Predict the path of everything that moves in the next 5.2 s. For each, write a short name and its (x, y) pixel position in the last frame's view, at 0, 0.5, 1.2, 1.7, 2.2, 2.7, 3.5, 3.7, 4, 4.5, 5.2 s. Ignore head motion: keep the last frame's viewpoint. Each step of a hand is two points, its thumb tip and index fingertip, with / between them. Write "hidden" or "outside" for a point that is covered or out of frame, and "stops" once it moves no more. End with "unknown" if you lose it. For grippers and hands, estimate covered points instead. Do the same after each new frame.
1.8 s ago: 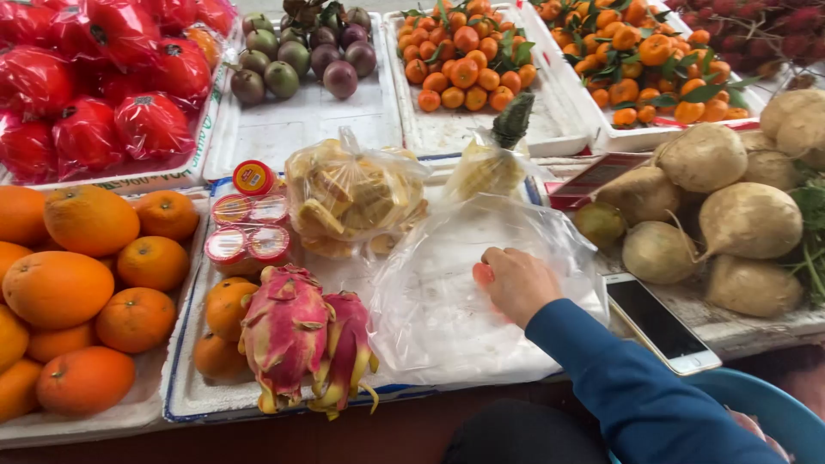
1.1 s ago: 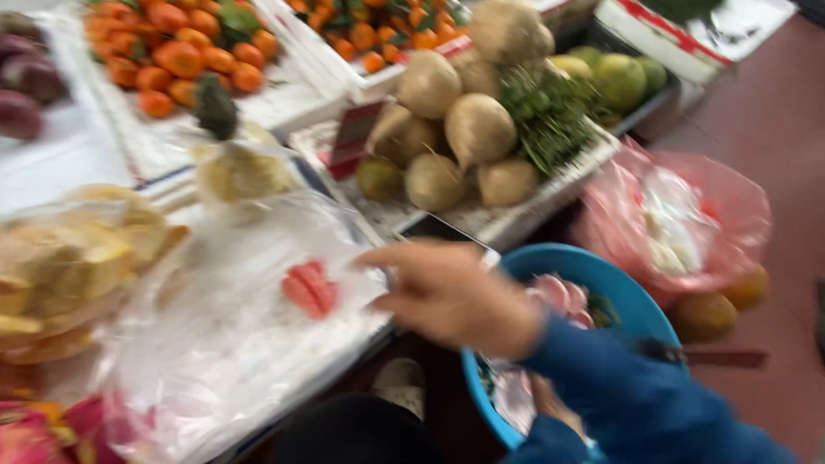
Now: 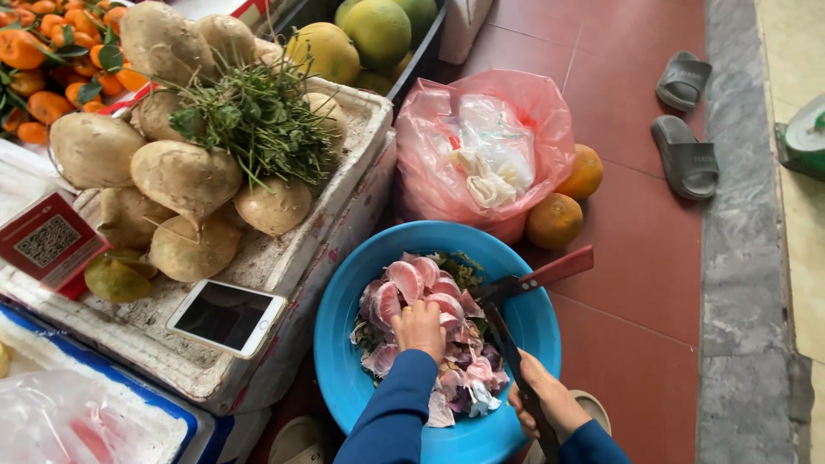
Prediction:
dark-bladed paring knife: (516, 365) (560, 410) outside (476, 449) outside (513, 442) (588, 441) (591, 446) outside outside outside
pink pomelo segment with membrane: (443, 309) (459, 320) (451, 379) (449, 378) (461, 371) (490, 382) (485, 406) (491, 413) (505, 460) (453, 380) (471, 372)
left hand: (438, 321)/(432, 310) (456, 305)/(452, 292) (423, 351)/(436, 376) (436, 361)/(447, 361) (449, 337)/(459, 343) (460, 343)/(477, 363) (490, 362)/(506, 355) (498, 372)/(511, 367) (521, 416)/(537, 430) (441, 337)/(455, 372) (453, 342)/(477, 330)
right hand: (520, 357)/(513, 344) (548, 387)/(528, 330) outside/(467, 408) (476, 451)/(472, 412) outside/(499, 375) (510, 438)/(523, 347) (571, 392)/(537, 347) (581, 395)/(544, 355) (499, 346)/(488, 328) (490, 362)/(487, 346) (491, 365)/(488, 365)

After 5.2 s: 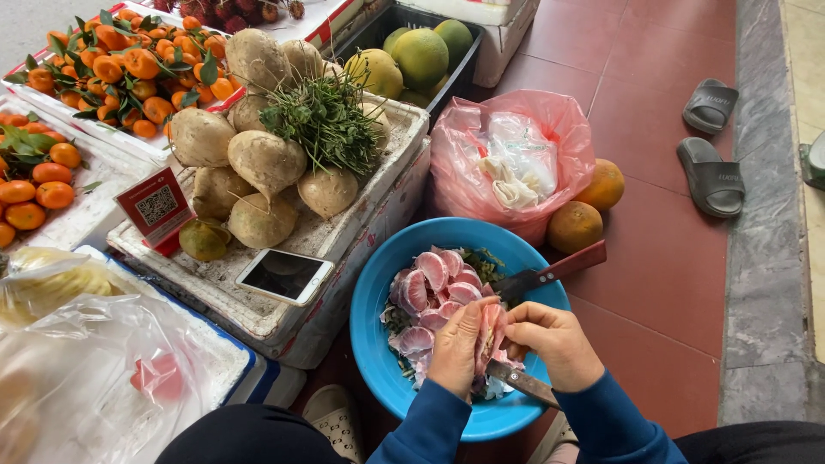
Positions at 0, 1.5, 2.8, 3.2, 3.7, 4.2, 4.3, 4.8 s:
pink pomelo segment with membrane: (489, 335) (464, 324) (468, 316) (469, 317) (468, 317) (453, 316) (457, 319) (458, 325)
left hand: (474, 304)/(496, 301) (463, 306)/(458, 298) (467, 307)/(470, 293) (467, 313)/(467, 294) (465, 305)/(466, 292) (424, 302)/(441, 283) (428, 301)/(444, 287) (448, 295)/(455, 296)
right hand: (506, 331)/(503, 331) (492, 343)/(498, 350) (479, 342)/(481, 350) (482, 345)/(481, 347) (480, 349)/(483, 351) (470, 345)/(478, 350) (469, 350)/(478, 356) (517, 323)/(530, 334)

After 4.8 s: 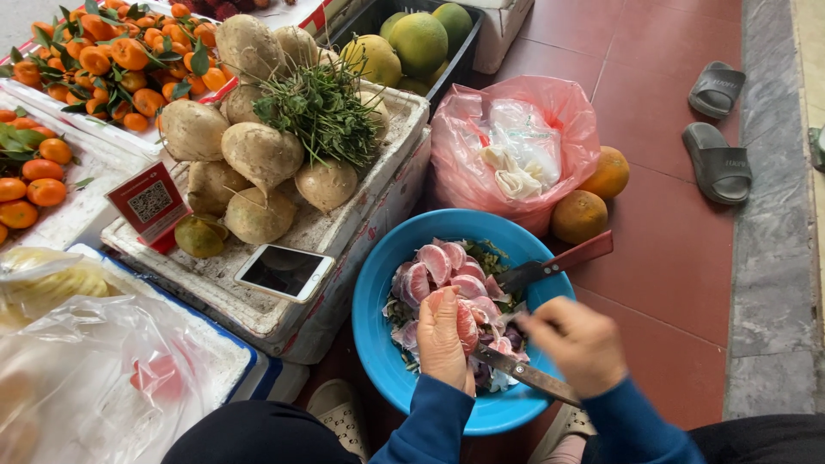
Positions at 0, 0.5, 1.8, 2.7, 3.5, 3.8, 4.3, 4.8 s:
pink pomelo segment with membrane: (462, 324) (490, 332) (498, 321) (503, 323) (505, 329) (500, 328) (493, 333) (478, 327)
left hand: (451, 293)/(459, 293) (494, 305)/(495, 305) (488, 309)/(495, 297) (511, 323)/(505, 300) (497, 312)/(506, 306) (491, 310)/(502, 302) (486, 306)/(490, 303) (460, 295)/(466, 294)
right hand: (523, 321)/(537, 333) (516, 330)/(514, 328) (514, 321)/(510, 314) (520, 316)/(515, 307) (530, 319)/(523, 317) (514, 321)/(512, 315) (514, 328)/(521, 333) (500, 341)/(503, 313)

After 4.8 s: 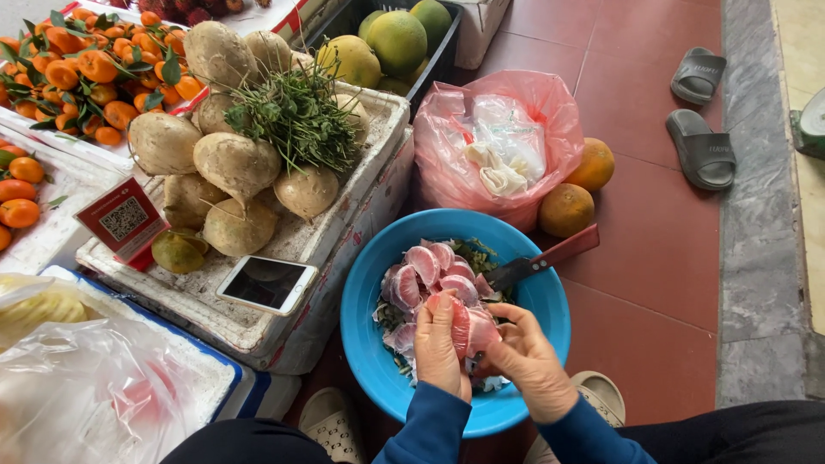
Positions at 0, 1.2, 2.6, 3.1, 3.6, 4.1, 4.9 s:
left hand: (445, 297)/(451, 295) (463, 309)/(460, 289) (466, 309)/(462, 297) (463, 307)/(458, 295) stops
right hand: (487, 341)/(489, 311) (493, 324)/(494, 325) (490, 320)/(491, 320) (508, 324)/(505, 321) (498, 322)/(500, 310) (485, 329)/(486, 327) (503, 319)/(505, 309)

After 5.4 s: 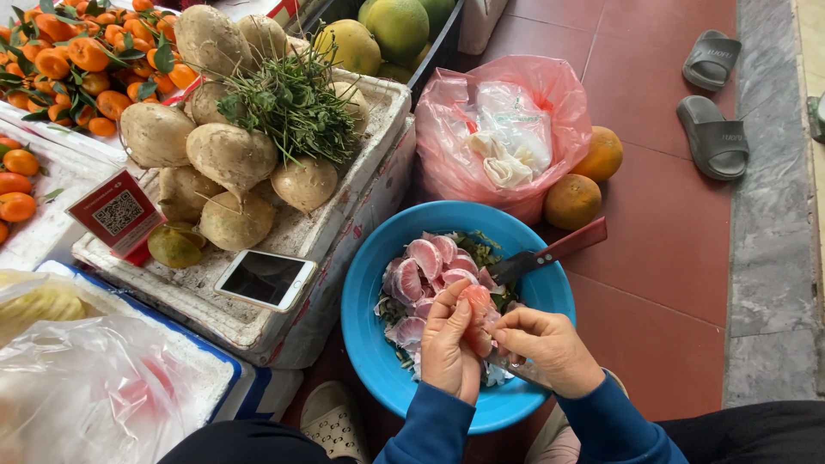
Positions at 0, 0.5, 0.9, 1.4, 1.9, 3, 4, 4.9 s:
dark-bladed paring knife: (521, 371) (521, 371) (521, 371) (499, 363) outside outside outside hidden
pink pomelo segment with membrane: (477, 317) (469, 315) (459, 328) (450, 327) (439, 322) (444, 323) stops
left hand: (466, 300)/(465, 284) (456, 298)/(460, 281) (436, 296)/(467, 291) (430, 291)/(451, 284) (408, 295)/(437, 293) (405, 299)/(438, 297) (407, 299)/(443, 296) (420, 293)/(451, 304)
right hand: (495, 336)/(494, 335) (511, 325)/(512, 331) (509, 367)/(494, 319) (505, 360)/(502, 324) (506, 409)/(495, 347) (481, 406)/(478, 343) (496, 416)/(490, 346) (474, 414)/(476, 345)

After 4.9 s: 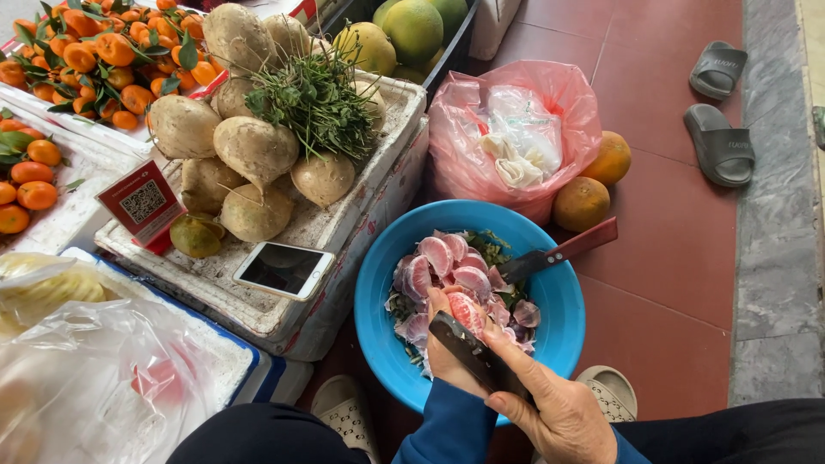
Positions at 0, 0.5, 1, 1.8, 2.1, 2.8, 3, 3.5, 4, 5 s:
dark-bladed paring knife: (481, 358) (489, 354) (512, 376) (495, 356) (495, 350) (511, 365) (507, 361) (513, 349) (628, 319) (510, 365)
pink pomelo segment with membrane: (465, 314) (486, 317) (482, 317) (495, 319) (506, 324) (483, 312) (487, 315) (496, 325) (498, 339) (483, 329)
left hand: (439, 283)/(468, 295) (458, 283)/(479, 312) (450, 281)/(481, 290) (463, 289)/(489, 298) (465, 291)/(490, 298) (449, 283)/(482, 292) (453, 287)/(483, 292) (472, 292)/(492, 298) (485, 296)/(507, 306) (457, 287)/(494, 300)
right hand: (494, 398)/(495, 332) (514, 394)/(507, 339) (537, 416)/(525, 337) (514, 395)/(515, 325) (508, 390)/(516, 319) (534, 407)/(527, 330) (524, 401)/(521, 328) (531, 386)/(517, 329) (642, 332)/(615, 281) (527, 407)/(526, 326)

